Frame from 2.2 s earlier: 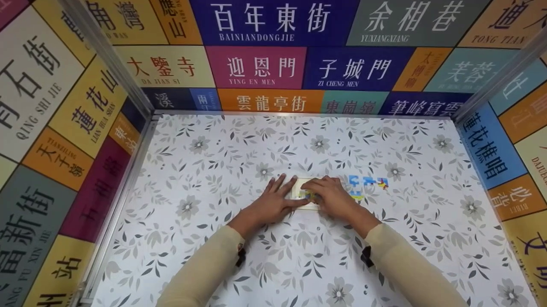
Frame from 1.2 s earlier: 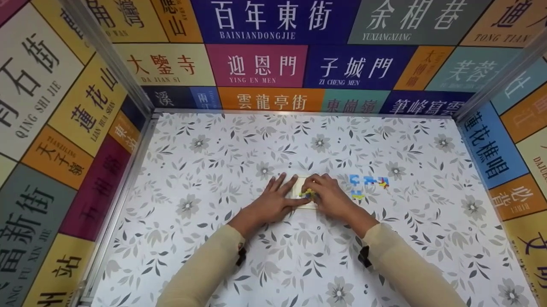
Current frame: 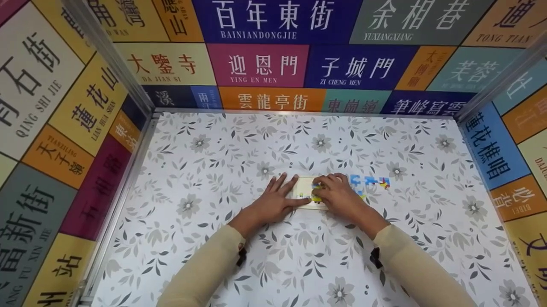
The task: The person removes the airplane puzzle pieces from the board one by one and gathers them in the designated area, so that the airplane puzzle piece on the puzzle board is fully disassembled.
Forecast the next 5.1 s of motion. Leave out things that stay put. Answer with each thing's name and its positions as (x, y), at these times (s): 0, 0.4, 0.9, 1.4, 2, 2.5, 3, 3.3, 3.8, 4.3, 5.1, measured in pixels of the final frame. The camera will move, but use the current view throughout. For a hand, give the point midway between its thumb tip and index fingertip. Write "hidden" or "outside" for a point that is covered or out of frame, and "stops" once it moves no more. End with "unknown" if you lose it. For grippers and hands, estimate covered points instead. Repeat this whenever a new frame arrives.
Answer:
yellow and blue puzzle piece: (315, 188) (327, 191) (348, 195) (367, 197) (373, 196) stops
right hand: (320, 191) (330, 196) (352, 198) (371, 194) (377, 195) (377, 194) (363, 191) (344, 190) (327, 190) (323, 191) (322, 191)

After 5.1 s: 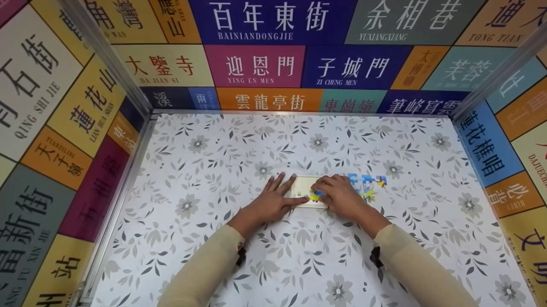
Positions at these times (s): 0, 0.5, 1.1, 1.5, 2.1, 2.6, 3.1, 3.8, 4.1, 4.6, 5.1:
blue edge puzzle piece: (318, 193) (319, 193) (319, 191) (325, 190) (340, 191) (353, 194) (361, 197) (374, 198) (379, 198) (386, 198) (386, 197)
right hand: (320, 190) (321, 188) (321, 186) (329, 186) (344, 187) (355, 189) (363, 191) (374, 192) (380, 192) (386, 192) (388, 191)

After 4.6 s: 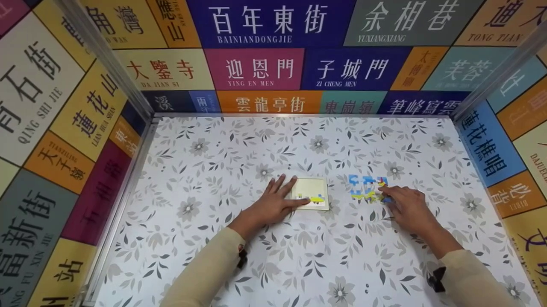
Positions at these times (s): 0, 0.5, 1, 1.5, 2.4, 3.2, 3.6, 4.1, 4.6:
right hand: (387, 193) (389, 192) (388, 191) (379, 189) (325, 191) (302, 193) stops

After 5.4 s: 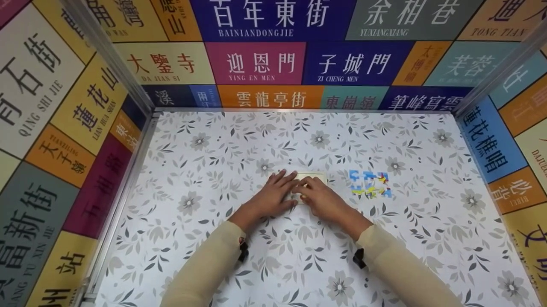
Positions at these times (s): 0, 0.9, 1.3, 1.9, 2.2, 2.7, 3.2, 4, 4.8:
white corner puzzle piece with red mark: (299, 196) (298, 196) (302, 194) (312, 196) (325, 197) (344, 204) (355, 207) stops
right hand: (302, 191) (302, 192) (305, 194) (315, 192) (329, 201) (349, 205) (361, 210) stops

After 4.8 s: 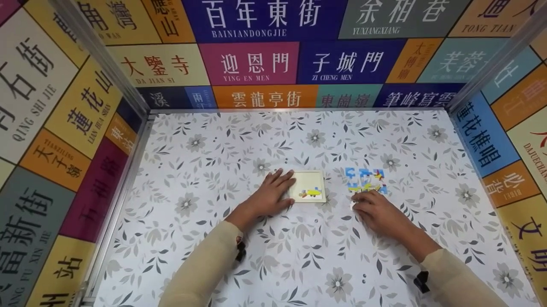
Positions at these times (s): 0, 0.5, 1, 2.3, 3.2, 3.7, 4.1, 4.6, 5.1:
white and yellow edge puzzle piece: (308, 194) (308, 194) (308, 194) (305, 195) (304, 196) (309, 198) (321, 199) (334, 200) (350, 203)
right hand: (360, 207) (350, 201) (318, 194) (311, 195) (309, 196) (315, 198) (326, 199) (343, 200) (356, 202)

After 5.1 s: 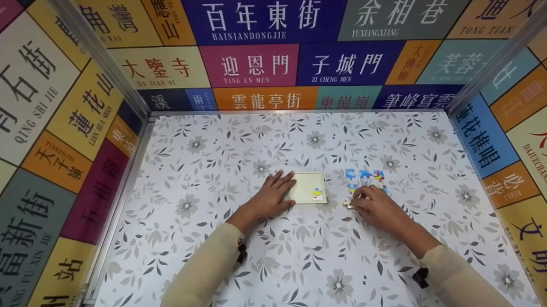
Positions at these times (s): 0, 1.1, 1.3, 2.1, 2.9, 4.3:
white and yellow edge puzzle piece: (350, 204) (368, 207) (368, 207) hidden hidden (373, 204)
right hand: (356, 203) (374, 206) (374, 206) (357, 198) (324, 193) (319, 194)

